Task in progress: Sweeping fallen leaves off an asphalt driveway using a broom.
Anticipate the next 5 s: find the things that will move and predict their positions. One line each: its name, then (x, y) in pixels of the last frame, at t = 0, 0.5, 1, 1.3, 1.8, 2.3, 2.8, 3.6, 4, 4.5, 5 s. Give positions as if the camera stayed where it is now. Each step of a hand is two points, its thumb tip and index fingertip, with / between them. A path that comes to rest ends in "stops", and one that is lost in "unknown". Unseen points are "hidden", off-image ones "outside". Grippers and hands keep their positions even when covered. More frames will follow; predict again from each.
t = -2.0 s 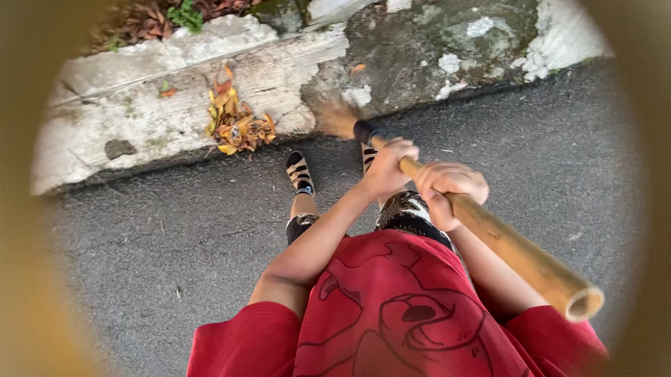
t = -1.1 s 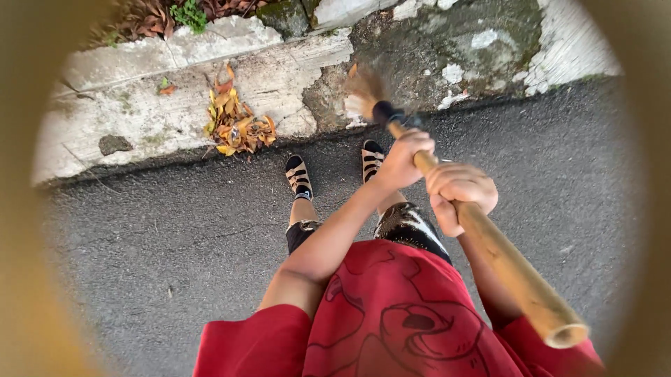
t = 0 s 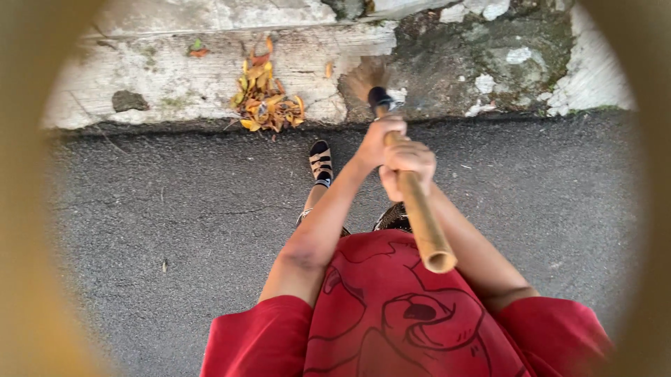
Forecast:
bamboo-handled broom: (395, 141) (390, 181) (376, 175) (354, 150) (268, 182) (196, 183) (167, 161) (134, 142) (170, 144) (56, 242) (53, 328)
pile of yellow and brown leaves: (265, 102) (265, 102) (265, 102) (265, 102) (242, 100) (230, 98) (230, 98) (191, 84) (200, 93) (573, 73) (573, 73)
left hand: (408, 143)/(399, 141) (399, 180)/(391, 175) (389, 176)/(379, 171) (374, 147)/(365, 143) (298, 177)/(284, 178) (223, 168)/(216, 171) (208, 146)/(204, 148) (184, 129)/(173, 137) (216, 133)/(209, 134) (103, 201)/(103, 206) (93, 278)/(92, 285)
right hand: (386, 166)/(391, 171) (400, 210)/(407, 218) (387, 192)/(390, 201) (335, 169)/(339, 178) (243, 219)/(256, 227) (182, 219)/(187, 220) (142, 194)/(156, 201) (99, 165)/(108, 177) (134, 169)/(145, 173) (13, 301)/(16, 292) outside

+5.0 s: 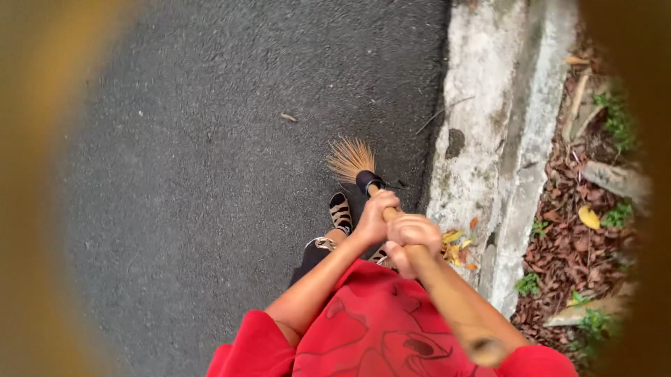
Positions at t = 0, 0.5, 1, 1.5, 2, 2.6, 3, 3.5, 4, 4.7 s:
bamboo-handled broom: (391, 215) (322, 169) (306, 321) outside outside outside outside outside outside outside
narrow grey-brown dry leaf: (288, 117) (288, 117) (288, 117) (288, 117) (288, 117) (288, 117) (288, 117) outside outside outside
left hand: (401, 216)/(394, 212) (339, 160)/(333, 163) (331, 294)/(323, 297) outside outside outside outside outside outside outside
right hand: (391, 244)/(405, 248) (316, 195)/(325, 195) (293, 359)/(305, 361) outside outside outside outside outside outside outside

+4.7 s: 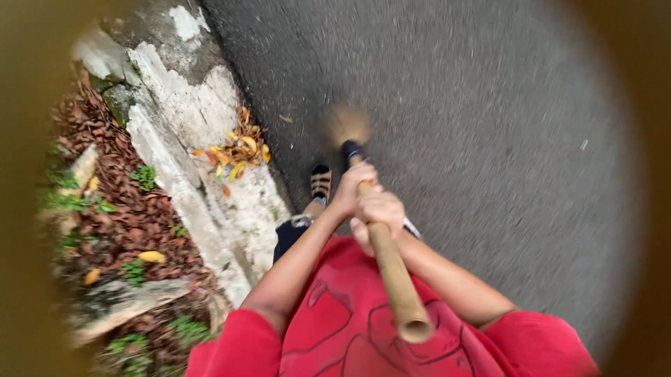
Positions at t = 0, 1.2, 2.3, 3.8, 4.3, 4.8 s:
bamboo-handled broom: (365, 190) (274, 185) outside outside outside outside
pile of yellow and brown leaves: (240, 150) (240, 150) (209, 270) outside stops
left hand: (380, 190)/(368, 187) (312, 169)/(297, 169) outside outside outside outside
right hand: (354, 222)/(367, 225) (248, 221)/(263, 226) outside outside outside outside

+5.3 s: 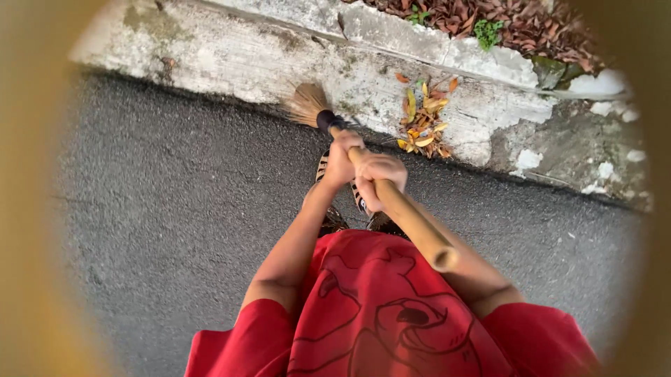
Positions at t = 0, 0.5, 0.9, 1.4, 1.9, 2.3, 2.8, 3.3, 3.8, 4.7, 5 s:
bamboo-handled broom: (356, 156) (388, 169) (326, 137) (441, 202) (481, 246) (509, 267) (590, 342) (658, 371) outside outside outside
left hand: (368, 153)/(361, 156) (397, 173)/(391, 173) (338, 140)/(328, 140) (438, 206)/(432, 198) (463, 238)/(464, 230) (480, 257)/(483, 249) (552, 317)/(556, 314) (618, 350)/(621, 342) outside outside outside
right hand: (361, 176)/(369, 178) (382, 180)/(386, 193) (326, 152)/(334, 160) (460, 219)/(459, 233) (495, 270)/(494, 275) (537, 307)/(533, 315) outside outside outside outside outside

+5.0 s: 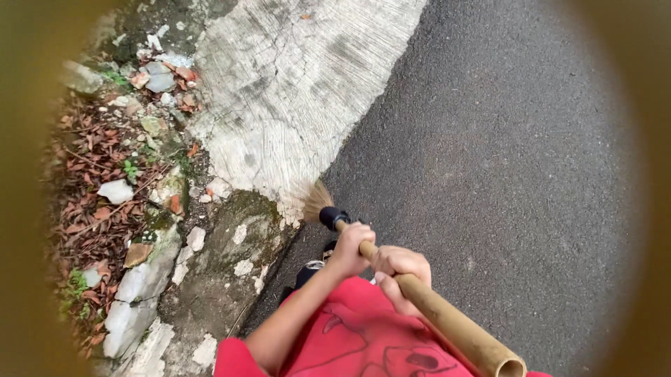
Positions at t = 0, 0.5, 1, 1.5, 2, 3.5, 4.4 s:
bamboo-handled broom: (368, 249) (405, 130) (417, 42) outside outside outside outside
left hand: (373, 245)/(368, 241) (406, 146)/(398, 143) (420, 68)/(411, 65) (416, 10)/(410, 6) outside outside outside
right hand: (378, 267)/(391, 274) (427, 124)/(438, 128) (437, 24)/(449, 22) outside outside outside outside

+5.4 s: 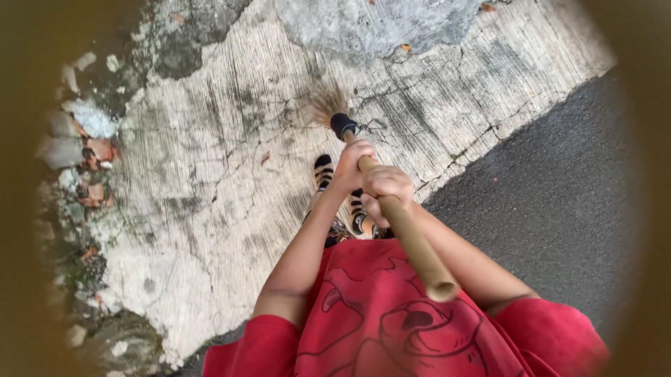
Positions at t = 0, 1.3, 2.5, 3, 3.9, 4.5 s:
bamboo-handled broom: (367, 164) (462, 86) (485, 45) (513, 30) outside outside
small orange leaf: (406, 47) (406, 47) (345, 57) (356, 57) stops
left hand: (377, 162)/(370, 160) (454, 105)/(444, 102) (482, 69)/(478, 63) (499, 58)/(490, 53) outside (547, 12)/(542, 4)
right hand: (369, 193)/(382, 199) (506, 77)/(513, 82) (515, 34)/(526, 49) (567, 15)/(575, 20) outside outside

